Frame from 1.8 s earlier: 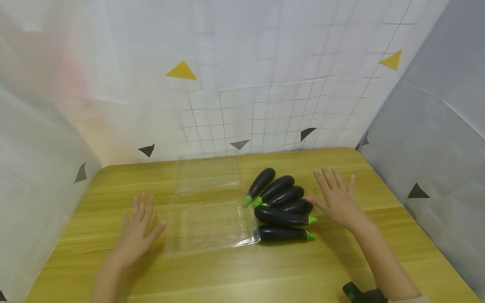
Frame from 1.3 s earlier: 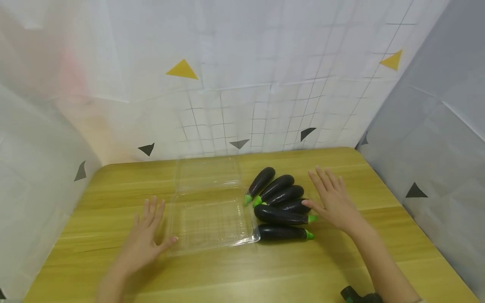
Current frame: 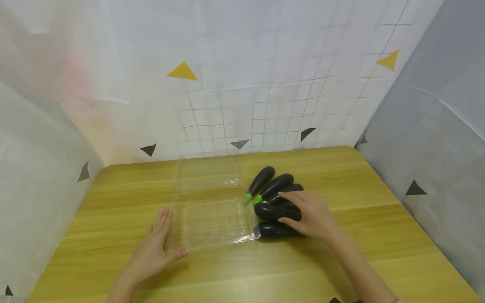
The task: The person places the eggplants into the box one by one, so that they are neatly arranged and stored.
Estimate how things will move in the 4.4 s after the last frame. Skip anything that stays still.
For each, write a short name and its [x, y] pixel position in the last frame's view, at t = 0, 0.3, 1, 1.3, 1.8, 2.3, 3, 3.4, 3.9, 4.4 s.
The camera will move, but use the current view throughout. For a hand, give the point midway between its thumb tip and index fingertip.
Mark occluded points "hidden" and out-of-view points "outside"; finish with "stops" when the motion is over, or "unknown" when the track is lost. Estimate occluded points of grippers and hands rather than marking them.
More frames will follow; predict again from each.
dark purple eggplant: [280, 214] [280, 214] [285, 203] [283, 198] [263, 198] [238, 202] [215, 233] [216, 230] [217, 228] [210, 214]
right hand: [284, 208] [282, 214] [287, 204] [287, 199] [268, 199] [246, 204] [220, 230] [229, 225] [250, 219] [252, 221]

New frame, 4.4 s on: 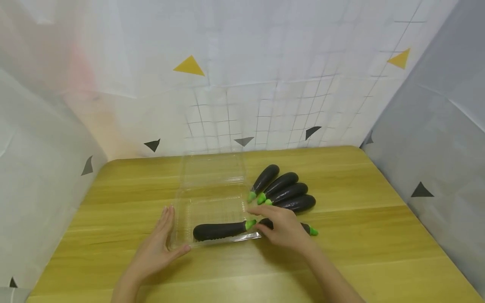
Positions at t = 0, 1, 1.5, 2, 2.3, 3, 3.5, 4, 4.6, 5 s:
dark purple eggplant: [303, 228] [303, 228] [303, 228] [288, 226] [288, 227] [289, 209] [275, 201] [257, 200] [232, 215] [221, 218]
right hand: [257, 220] [269, 226] [286, 223] [289, 226] [290, 227] [296, 212] [282, 204] [264, 203] [239, 216] [229, 219]

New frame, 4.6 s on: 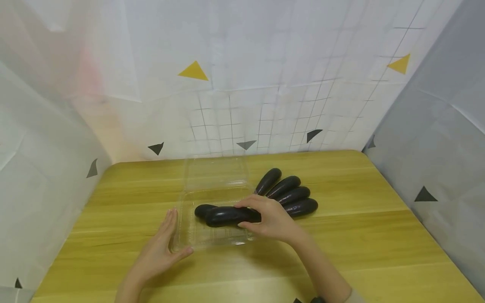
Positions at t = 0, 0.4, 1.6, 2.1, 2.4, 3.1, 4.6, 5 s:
dark purple eggplant: [235, 216] [224, 219] [221, 228] [220, 234] stops
right hand: [242, 217] [232, 220] [241, 225] [256, 222] [265, 219] [285, 213] [300, 212] [303, 213]

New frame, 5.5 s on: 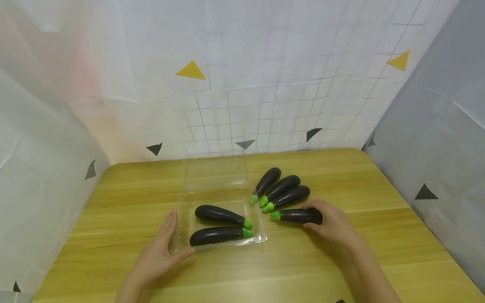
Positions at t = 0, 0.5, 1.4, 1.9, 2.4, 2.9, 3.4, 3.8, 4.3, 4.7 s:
dark purple eggplant: [297, 215] [294, 205] [273, 200] [256, 199] [239, 203] [220, 209] [214, 221] [219, 218] stops
right hand: [308, 217] [305, 210] [282, 204] [267, 203] [251, 205] [232, 212] [226, 222] [229, 218] [240, 213] [255, 212]

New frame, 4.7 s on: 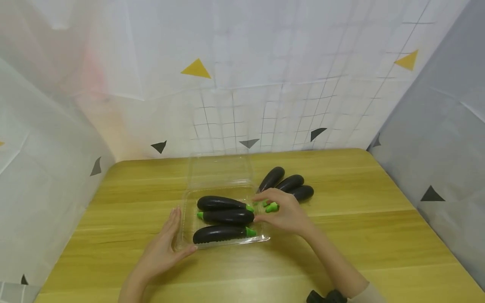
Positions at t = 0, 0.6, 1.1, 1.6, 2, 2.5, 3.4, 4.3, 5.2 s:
dark purple eggplant: [298, 194] [298, 194] [298, 194] [298, 194] [298, 194] [290, 197] [292, 207] [281, 190] [249, 193]
right hand: [259, 211] [277, 206] [289, 200] [295, 196] [297, 193] [297, 195] [305, 207] [291, 193] [260, 196]

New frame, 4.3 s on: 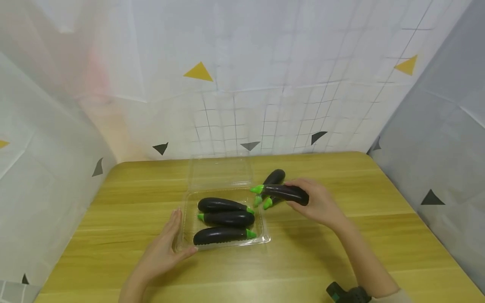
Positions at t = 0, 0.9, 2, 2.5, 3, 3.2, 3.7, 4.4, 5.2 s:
dark purple eggplant: [281, 192] [250, 195] [223, 219] [226, 222] stops
dark purple eggplant: [275, 200] [275, 200] [275, 200] [275, 200] [275, 200] [275, 200] [275, 200] [275, 200] [285, 192]
right hand: [292, 195] [261, 197] [234, 221] [239, 223] [257, 213] [262, 210] [280, 198] [289, 190] [290, 188]

